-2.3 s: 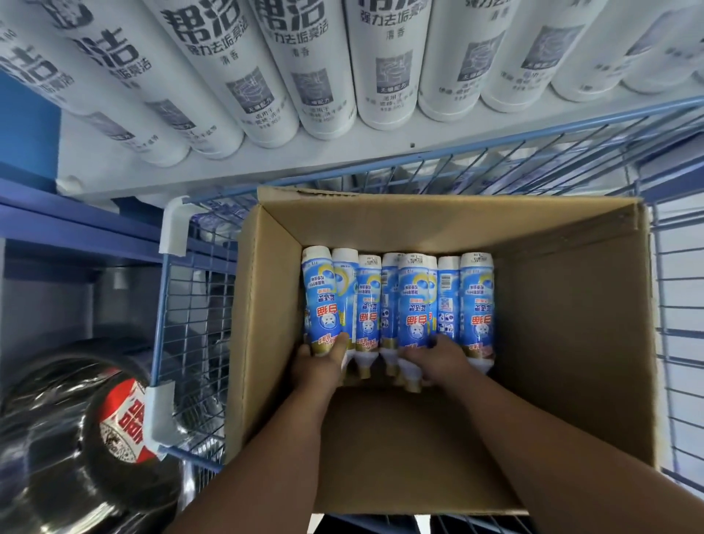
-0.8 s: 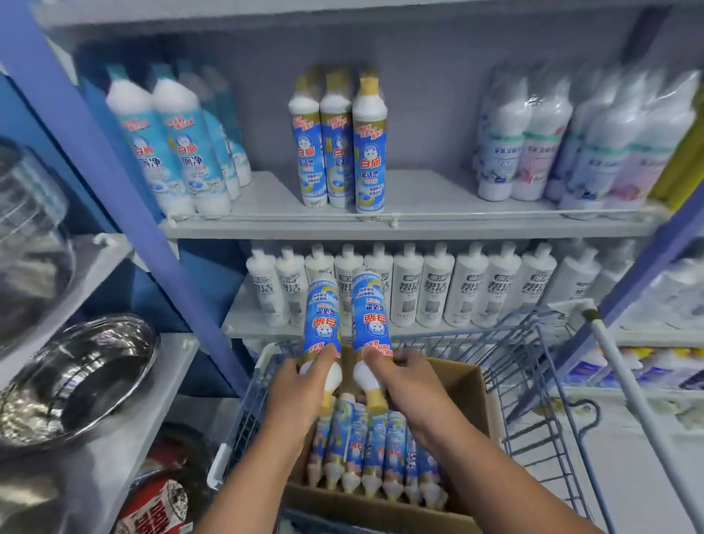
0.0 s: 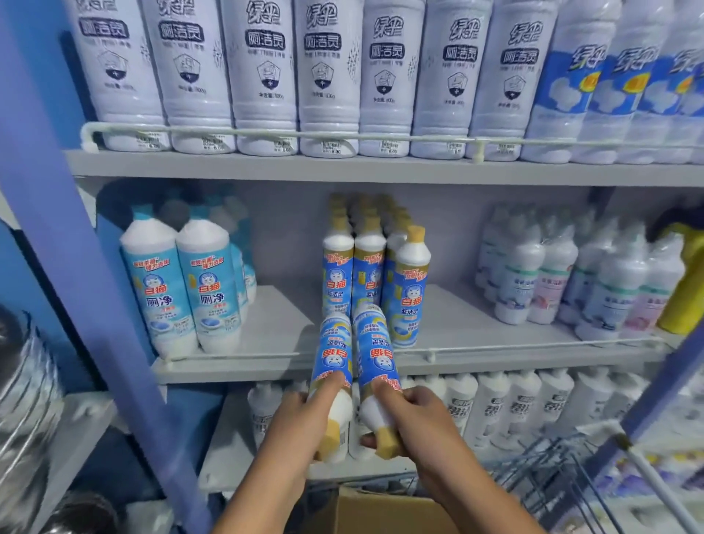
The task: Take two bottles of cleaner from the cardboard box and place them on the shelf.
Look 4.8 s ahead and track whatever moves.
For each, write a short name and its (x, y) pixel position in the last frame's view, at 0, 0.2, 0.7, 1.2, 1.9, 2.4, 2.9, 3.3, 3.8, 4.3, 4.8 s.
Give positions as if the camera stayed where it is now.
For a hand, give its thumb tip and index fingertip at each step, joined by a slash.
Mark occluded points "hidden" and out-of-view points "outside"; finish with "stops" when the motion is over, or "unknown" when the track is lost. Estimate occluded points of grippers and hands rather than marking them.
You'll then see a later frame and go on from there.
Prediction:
blue cleaner bottle with yellow cap: (333, 374) (338, 366) (342, 356) (340, 342) (342, 296) stops
blue cleaner bottle with yellow cap: (376, 369) (377, 368) (380, 358) (379, 345) (377, 294) stops
left hand: (335, 370)/(332, 390) (347, 367)/(346, 386) (369, 403)/(338, 350) (364, 367)/(340, 323) (358, 228)/(334, 264) (347, 231)/(342, 227) (361, 239)/(339, 232) (346, 237)/(346, 227) (355, 239)/(340, 228) (353, 239)/(342, 230) (350, 241)/(341, 236)
right hand: (373, 384)/(384, 400) (373, 377)/(384, 394) (365, 416)/(386, 352) (372, 382)/(384, 331) (373, 237)/(393, 258) (379, 237)/(382, 237) (371, 237)/(383, 238) (375, 230)/(373, 233) (373, 235)/(381, 235) (372, 237)/(376, 231) (375, 237)/(379, 237)

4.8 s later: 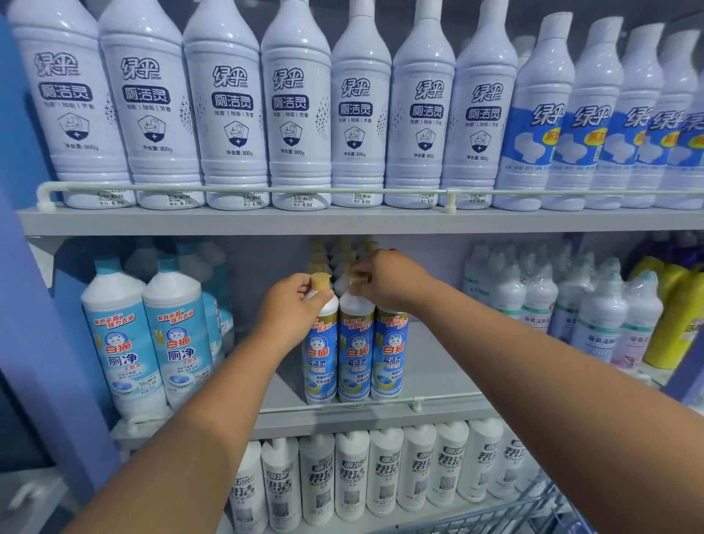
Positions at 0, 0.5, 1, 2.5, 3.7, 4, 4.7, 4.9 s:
left hand: (327, 289)/(318, 284) (320, 312)/(301, 277) (381, 453)/(358, 402) outside outside outside outside outside
right hand: (353, 285)/(358, 284) (354, 298)/(363, 262) (437, 452)/(440, 400) outside outside outside outside outside

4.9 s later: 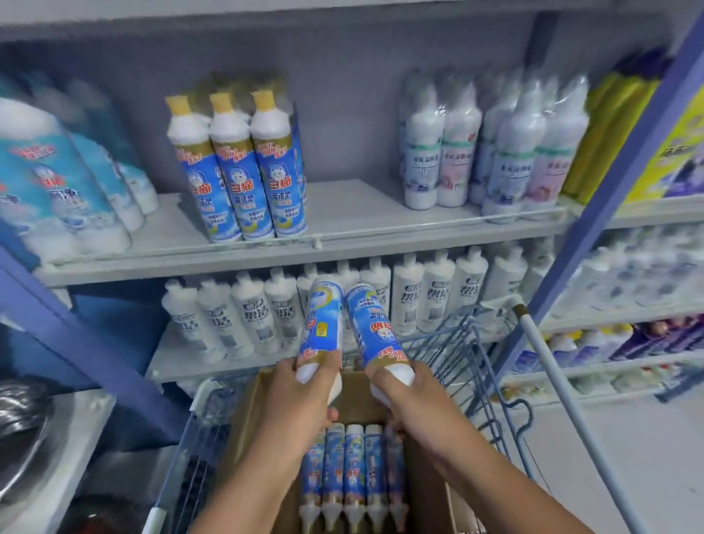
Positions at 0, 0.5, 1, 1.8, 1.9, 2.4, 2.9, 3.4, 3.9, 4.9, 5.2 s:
blue cleaner bottle with yellow cap: (320, 336) (300, 236) (314, 219) (320, 213) (319, 208) (315, 166) stops
blue cleaner bottle with yellow cap: (377, 336) (351, 236) (352, 218) (355, 206) (357, 200) (355, 161) (347, 162) stops
left hand: (335, 350)/(320, 361) (308, 244)/(297, 258) (326, 231)/(316, 232) (331, 248)/(324, 198) (332, 234)/(324, 186) (336, 109)/(310, 109) (302, 92)/(318, 75) (318, 99)/(297, 93) (320, 100)/(302, 91) (324, 96)/(304, 89) (325, 97)/(307, 87)
right hand: (368, 362)/(382, 372) (334, 257)/(350, 277) (329, 234)/(348, 253) (343, 241)/(352, 188) (345, 223)/(353, 179) (349, 100)/(355, 123) (339, 92)/(343, 87) (339, 97)/(359, 90) (342, 97)/(343, 72) (335, 99)/(347, 96) (335, 101)/(348, 96)

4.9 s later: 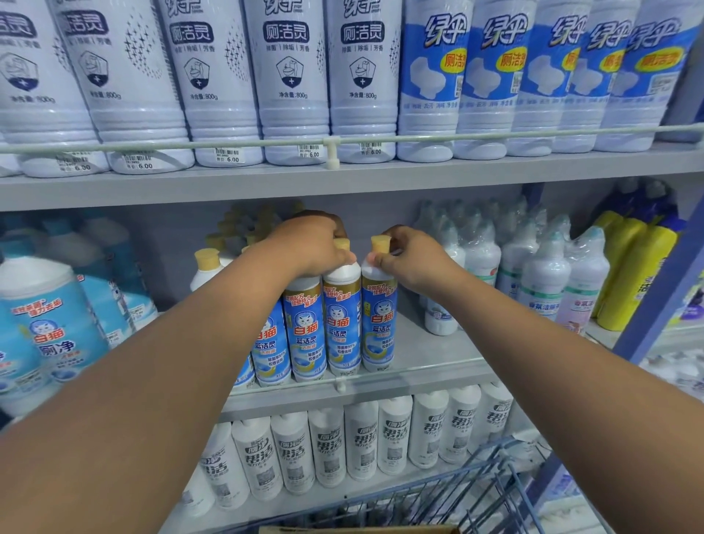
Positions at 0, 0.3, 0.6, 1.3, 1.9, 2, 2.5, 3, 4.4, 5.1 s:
left hand: (359, 251)/(336, 240) (360, 252)/(339, 238) (361, 252)/(336, 239) (197, 317)/(176, 307) (241, 360)/(219, 341) (242, 362)/(221, 341) (248, 409)/(216, 372) outside outside outside
right hand: (368, 252)/(377, 244) (368, 253)/(377, 243) (369, 254)/(374, 245) (367, 310)/(383, 278) (370, 345)/(378, 318) (370, 346)/(378, 319) (378, 394)/(392, 360) outside outside outside

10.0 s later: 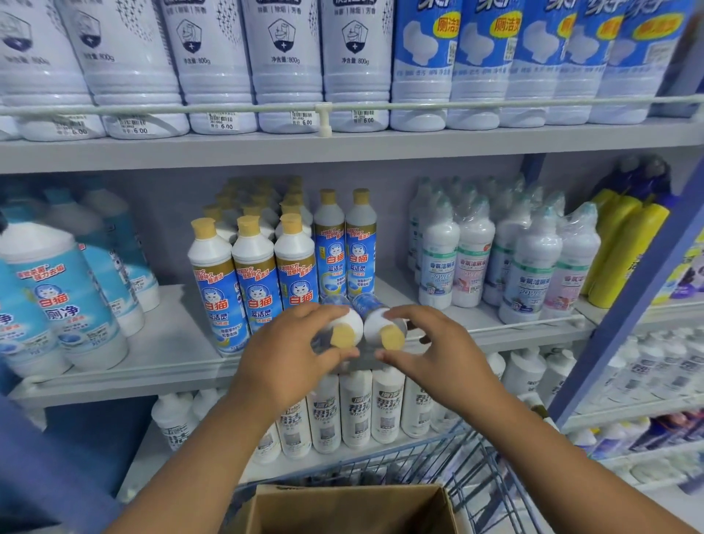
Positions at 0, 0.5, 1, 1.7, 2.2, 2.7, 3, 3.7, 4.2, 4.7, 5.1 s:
blue cleaner bottle with yellow cap: (341, 323) (338, 282) (336, 281) (337, 282) (334, 282) (335, 281) (333, 281) (335, 282) (338, 306) stops
blue cleaner bottle with yellow cap: (380, 322) (373, 281) stops
left hand: (357, 351)/(347, 307) (360, 234)/(346, 208) (362, 225)/(333, 211) (355, 228)/(338, 220) (340, 225)/(340, 220) (355, 224)/(330, 218) (353, 224)/(337, 206) (352, 226)/(335, 208) (360, 271)/(356, 227) (342, 463)/(330, 415) outside
right hand: (375, 355)/(384, 318) (370, 226)/(386, 242) (357, 217)/(365, 237) (369, 232)/(372, 226) (359, 228)/(376, 231) (365, 226)/(368, 222) (369, 229)/(367, 225) (371, 233)/(366, 229) (384, 280)/(399, 253) (378, 444)/(390, 399) outside/(375, 532)

